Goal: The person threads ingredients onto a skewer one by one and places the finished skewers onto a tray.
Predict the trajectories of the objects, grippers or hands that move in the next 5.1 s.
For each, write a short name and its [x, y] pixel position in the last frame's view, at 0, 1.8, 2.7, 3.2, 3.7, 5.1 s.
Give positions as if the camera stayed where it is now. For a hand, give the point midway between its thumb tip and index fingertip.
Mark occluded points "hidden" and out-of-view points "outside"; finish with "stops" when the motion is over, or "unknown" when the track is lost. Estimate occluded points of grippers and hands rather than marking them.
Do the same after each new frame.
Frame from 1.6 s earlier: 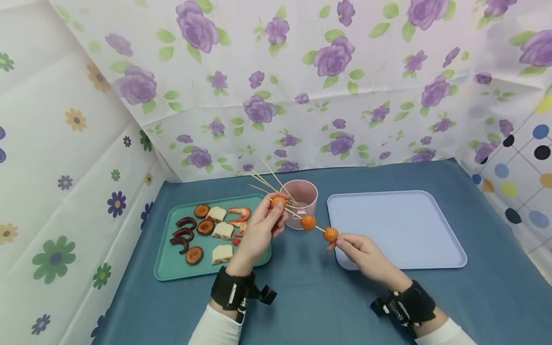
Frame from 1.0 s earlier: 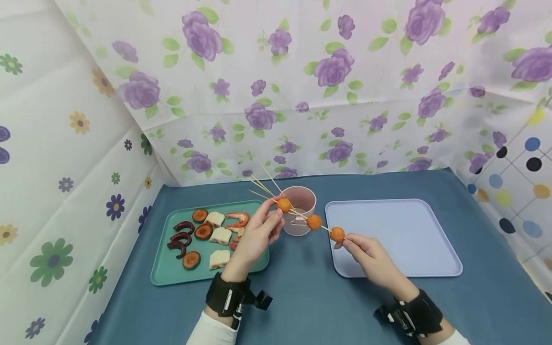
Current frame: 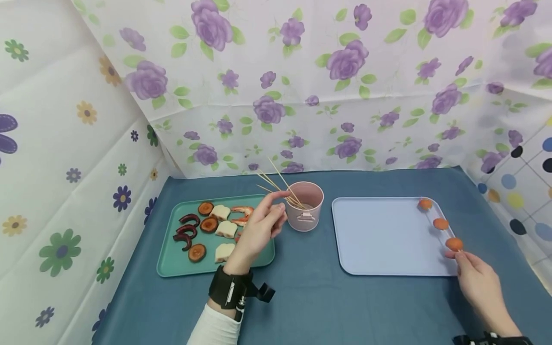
bamboo skewer: [271, 191] [271, 191] [271, 191] [282, 195] [288, 196] [274, 195]
left hand: [283, 196] [276, 204] [268, 193] [275, 190] [279, 192] [252, 192]
right hand: [448, 250] [459, 246] [315, 187] [315, 190] [316, 191] [321, 191]

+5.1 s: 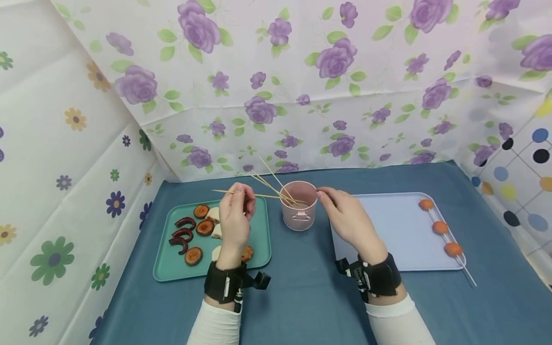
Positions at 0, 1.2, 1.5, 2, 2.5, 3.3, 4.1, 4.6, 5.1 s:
bamboo skewer: [257, 195] [259, 197] [262, 195] [289, 184] [306, 178] [307, 177] [306, 177] [294, 183] [294, 183]
orange shrimp: [247, 253] [247, 253] [247, 253] [247, 253] [247, 253] [245, 253] [250, 236] [242, 203] [234, 182]
left hand: [244, 193] [245, 193] [246, 185] [239, 192] [245, 235] [242, 245] [245, 231] [238, 203] [225, 185]
right hand: [314, 190] [294, 216] [297, 214] [322, 207] [334, 204] [335, 203] [333, 201] [325, 206] [324, 204]

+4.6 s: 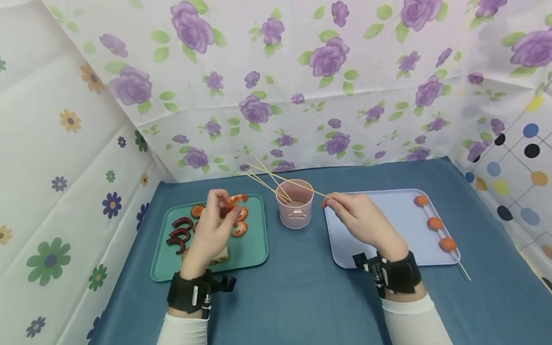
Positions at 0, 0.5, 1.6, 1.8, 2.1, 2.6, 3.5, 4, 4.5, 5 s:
bamboo skewer: [289, 181] [288, 181] [277, 199] [270, 198] [258, 196] [258, 196] [257, 196] [257, 196] [272, 184] [270, 183]
orange shrimp: [235, 201] [226, 180] [242, 178] [247, 179] [279, 191] [287, 194] [291, 196] [289, 197] [299, 188] [299, 187]
left hand: [233, 202] [220, 184] [230, 194] [236, 196] [264, 204] [277, 207] [283, 203] [283, 204] [264, 192] [240, 215]
right hand: [320, 203] [319, 201] [314, 215] [307, 213] [297, 217] [294, 220] [291, 219] [291, 219] [300, 208] [303, 206]

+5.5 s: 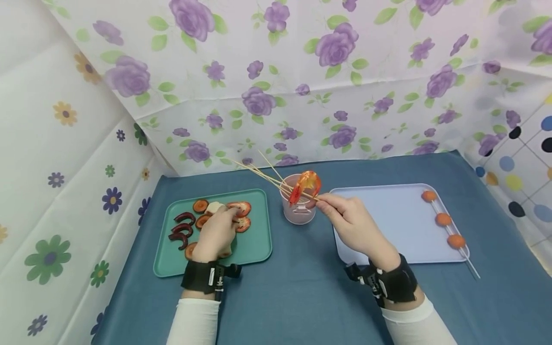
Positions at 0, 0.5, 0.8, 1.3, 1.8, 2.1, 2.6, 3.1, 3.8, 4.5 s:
bamboo skewer: [274, 180] [272, 181] [272, 180] [274, 181] [274, 180] [275, 180] [276, 183] [267, 198] stops
orange shrimp: [242, 224] [243, 224] [244, 224] [242, 225] [245, 210] [238, 195] [234, 190] [212, 180] [226, 182] [224, 183]
left hand: [238, 216] [239, 216] [239, 218] [237, 218] [240, 209] [231, 194] [228, 189] [210, 187] [224, 184] [224, 182]

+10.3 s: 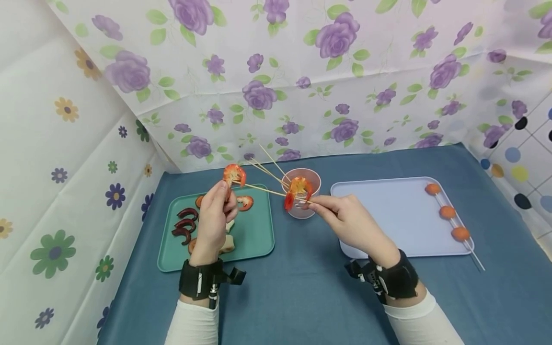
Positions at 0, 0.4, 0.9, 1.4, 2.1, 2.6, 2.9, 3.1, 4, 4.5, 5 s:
bamboo skewer: [271, 192] [269, 192] [265, 190] [263, 189] [265, 189] [277, 176] [279, 173] stops
orange shrimp: [298, 189] [298, 188] [293, 191] [293, 190] [292, 190] [305, 179] [308, 176] [310, 175] stops
orange shrimp: [235, 174] [240, 177] [260, 182] [265, 182] [265, 182] [277, 170] [280, 165] stops
orange shrimp: [246, 202] [246, 202] [246, 202] [246, 202] [246, 202] [246, 202] [246, 202] [246, 202] [246, 202] [244, 197] [237, 175]
left hand: [224, 193] [231, 195] [246, 198] [255, 199] [254, 199] [251, 188] [240, 186] [238, 189] [240, 199] [238, 193] [234, 175]
right hand: [304, 206] [302, 207] [299, 215] [295, 210] [294, 211] [305, 201] [307, 197] [309, 196] stops

